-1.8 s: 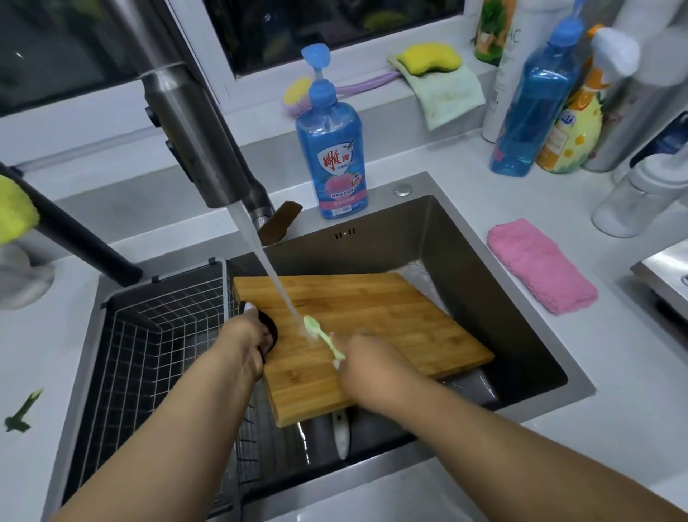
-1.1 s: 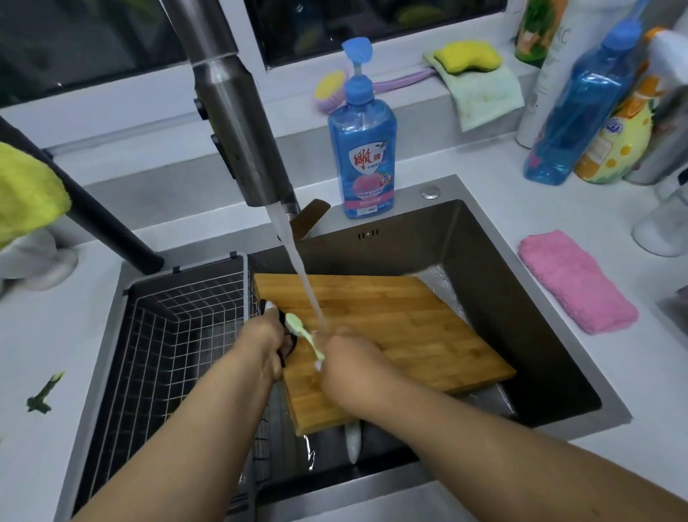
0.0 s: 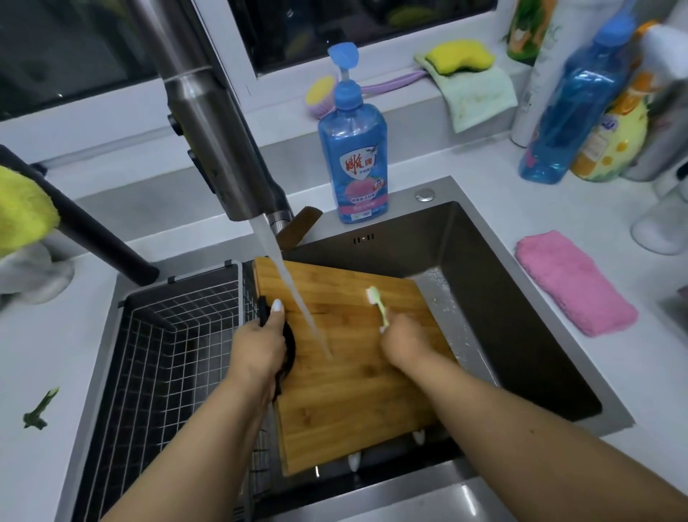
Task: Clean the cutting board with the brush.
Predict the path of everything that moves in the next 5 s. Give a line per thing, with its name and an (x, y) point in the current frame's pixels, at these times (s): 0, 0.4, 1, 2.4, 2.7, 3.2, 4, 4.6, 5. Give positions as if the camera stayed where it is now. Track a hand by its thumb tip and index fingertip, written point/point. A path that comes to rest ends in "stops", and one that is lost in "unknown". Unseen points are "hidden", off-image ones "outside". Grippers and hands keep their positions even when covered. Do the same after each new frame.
bamboo cutting board: (349, 355) (327, 356) (305, 339) (317, 365) (318, 364) (357, 361) (356, 363) (349, 364) (345, 367)
light green toothbrush: (382, 310) (441, 323) (449, 325) (448, 307) (437, 308) (343, 344) (321, 360) (290, 317) (292, 289)
left hand: (278, 298)/(282, 330) (224, 298)/(219, 339) (145, 279)/(178, 322) (170, 359)/(216, 387) (218, 343)/(248, 360) (278, 337)/(303, 351) (274, 345)/(294, 346) (273, 340)/(285, 330) (274, 339)/(281, 318)
right hand: (388, 324)/(386, 309) (424, 306)/(437, 316) (437, 294)/(431, 306) (430, 313)/(429, 316) (433, 317)/(442, 332) (353, 358)/(349, 339) (337, 381)/(327, 351) (305, 339)/(295, 311) (306, 311)/(304, 294)

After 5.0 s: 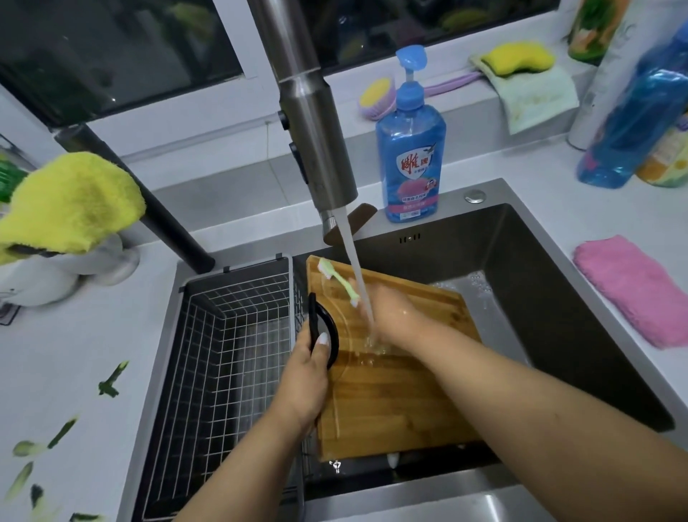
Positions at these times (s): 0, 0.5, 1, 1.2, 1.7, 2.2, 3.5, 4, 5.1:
bamboo cutting board: (396, 361) (393, 360) (405, 345) (403, 344) (402, 343) (406, 346) (393, 340) (391, 340) (387, 357)
light green toothbrush: (343, 283) (352, 305) (362, 366) (369, 351) (373, 389) (371, 397) (469, 390) (465, 374) (397, 290)
left hand: (327, 329)/(335, 309) (316, 324)/(330, 313) (312, 314)/(326, 311) (312, 316)/(327, 313) (311, 319)/(323, 315) (309, 322)/(326, 319) (306, 313)/(321, 317) (307, 313)/(321, 317) (321, 329)/(326, 312)
right hand: (357, 305)/(353, 289) (365, 321)/(355, 301) (380, 377)/(360, 353) (386, 359)/(366, 331) (396, 395)/(369, 366) (397, 410)/(367, 378) (482, 398)/(460, 387) (467, 384)/(469, 379) (405, 292)/(400, 297)

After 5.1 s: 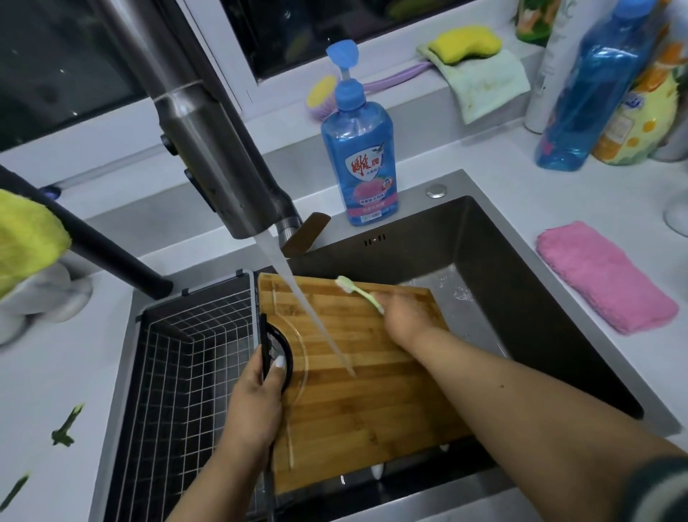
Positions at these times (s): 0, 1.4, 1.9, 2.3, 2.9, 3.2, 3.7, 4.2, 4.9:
bamboo cutting board: (355, 371) (361, 376) (362, 375) (360, 373) (359, 371) (364, 368) (371, 367) (372, 365) (368, 353)
light green toothbrush: (365, 295) (427, 311) (434, 324) (412, 373) (388, 349) (370, 367) (402, 352) (455, 362) (461, 367)
left hand: (281, 350)/(286, 331) (279, 355)/(286, 338) (278, 355)/(285, 337) (276, 354)/(286, 338) (282, 344)/(294, 339) (283, 340)/(296, 336) (288, 340)/(297, 339) (289, 337)/(298, 340) (287, 326)/(295, 332)
right hand: (373, 297)/(369, 302) (434, 319)/(432, 322) (435, 322)/(433, 326) (408, 380)/(410, 374) (408, 372)/(398, 362) (385, 389)/(381, 378) (424, 378)/(416, 369) (471, 384)/(459, 356) (481, 385)/(477, 377)

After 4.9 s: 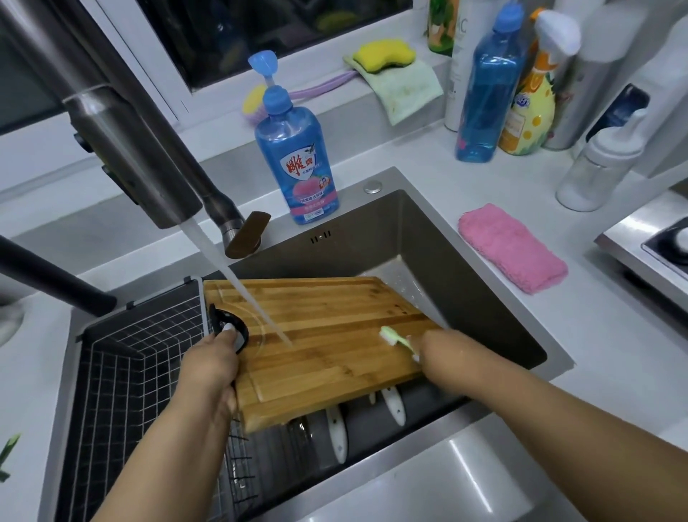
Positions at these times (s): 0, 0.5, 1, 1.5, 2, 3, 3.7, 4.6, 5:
bamboo cutting board: (317, 339) (321, 341) (322, 340) (318, 343) (305, 354) (294, 353) (301, 353) (306, 359) (301, 360)
light green toothbrush: (404, 343) (340, 323) (317, 342) (291, 345) (265, 319) (322, 289) (327, 339) (218, 395) (209, 393)
pull-out faucet spray head: (133, 159) (133, 159) (133, 159) (133, 159) (133, 159) (133, 159) (133, 159) (133, 159) (141, 183)
left hand: (235, 322)/(245, 328) (236, 327)/(244, 326) (239, 319)/(249, 321) (234, 326)/(247, 320) (224, 336)/(239, 329) (224, 340)/(235, 327) (221, 341)/(219, 326) (205, 354)/(216, 373) (201, 350)/(211, 374)
right hand: (421, 356)/(420, 350) (352, 335)/(339, 312) (327, 358)/(324, 348) (301, 364)/(292, 344) (274, 341)/(269, 319) (326, 299)/(324, 295) (331, 353)/(326, 341) (216, 234)/(232, 251) (63, 142)/(99, 141)

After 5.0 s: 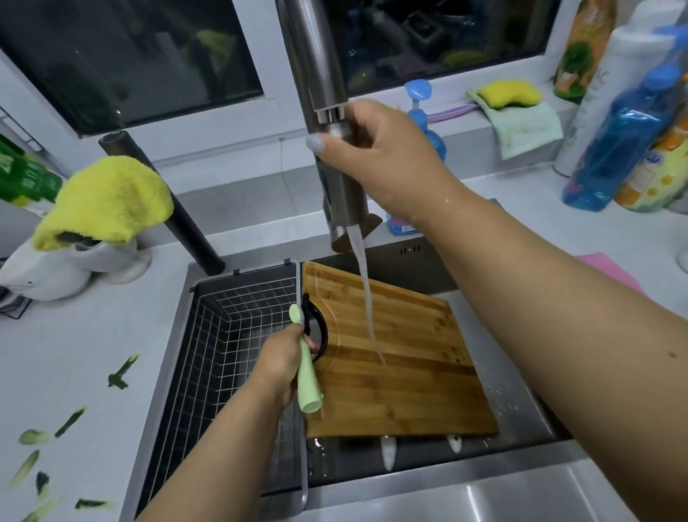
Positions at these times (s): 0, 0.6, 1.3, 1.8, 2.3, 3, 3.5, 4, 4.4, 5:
light green toothbrush: (304, 362) (302, 362) (291, 360) (290, 359) (291, 363) (296, 361) (296, 364) (303, 364) (307, 361) (346, 339)
pull-out faucet spray head: (342, 172) (321, 210) (330, 241) (323, 257) (383, 244) (360, 223) (398, 246) (345, 249) (360, 179) (347, 156)
left hand: (302, 323)/(311, 346) (297, 324)/(307, 346) (288, 327)/(294, 341) (283, 322)/(292, 342) (286, 324)/(295, 342) (292, 319)/(301, 340) (291, 322)/(300, 343) (298, 323)/(306, 344) (306, 329)/(310, 343) (333, 314)/(335, 334)
right hand: (307, 133)/(322, 135) (304, 205)/(312, 181) (313, 230)/(319, 214) (308, 240)/(313, 228) (358, 232)/(366, 223) (343, 220)/(351, 206) (378, 238)/(396, 233) (329, 239)/(343, 207) (331, 156)/(356, 120) (396, 264)/(393, 286)

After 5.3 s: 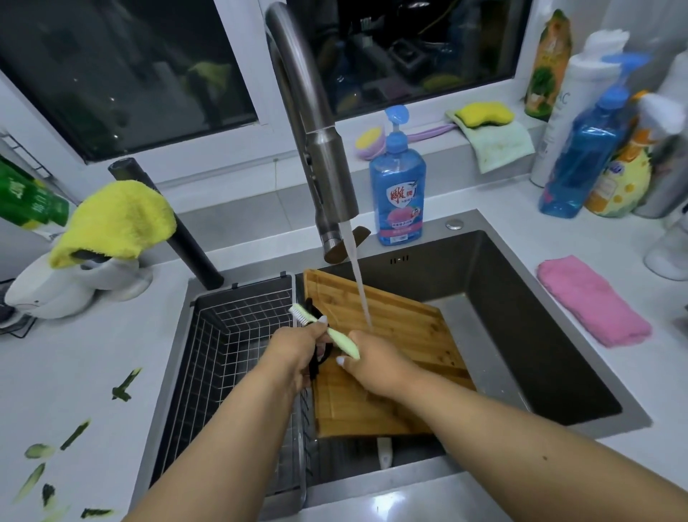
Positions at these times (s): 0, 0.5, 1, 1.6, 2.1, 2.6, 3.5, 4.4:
bamboo cutting board: (385, 355) (386, 357) (391, 355) (368, 337) (359, 307) (356, 295) (351, 360) (371, 370)
light green toothbrush: (333, 335) (379, 336) (482, 322) (490, 321) (494, 305) (490, 302) (439, 257) (358, 170)
pull-out faucet spray head: (332, 175) (332, 175) (332, 175) (332, 175) (332, 175) (332, 175) (332, 175) (329, 198)
left hand: (328, 318)/(332, 339) (317, 308)/(320, 330) (310, 306)/(319, 319) (262, 298)/(273, 292) (212, 279)/(235, 267) (188, 274)/(225, 273) (280, 350)/(280, 336) (315, 364)/(325, 343)
right hand: (335, 356)/(341, 349) (366, 336)/(379, 360) (474, 329)/(480, 341) (475, 310)/(470, 313) (486, 286)/(473, 294) (488, 277)/(464, 299) (426, 274)/(438, 282) (324, 206)/(332, 199)

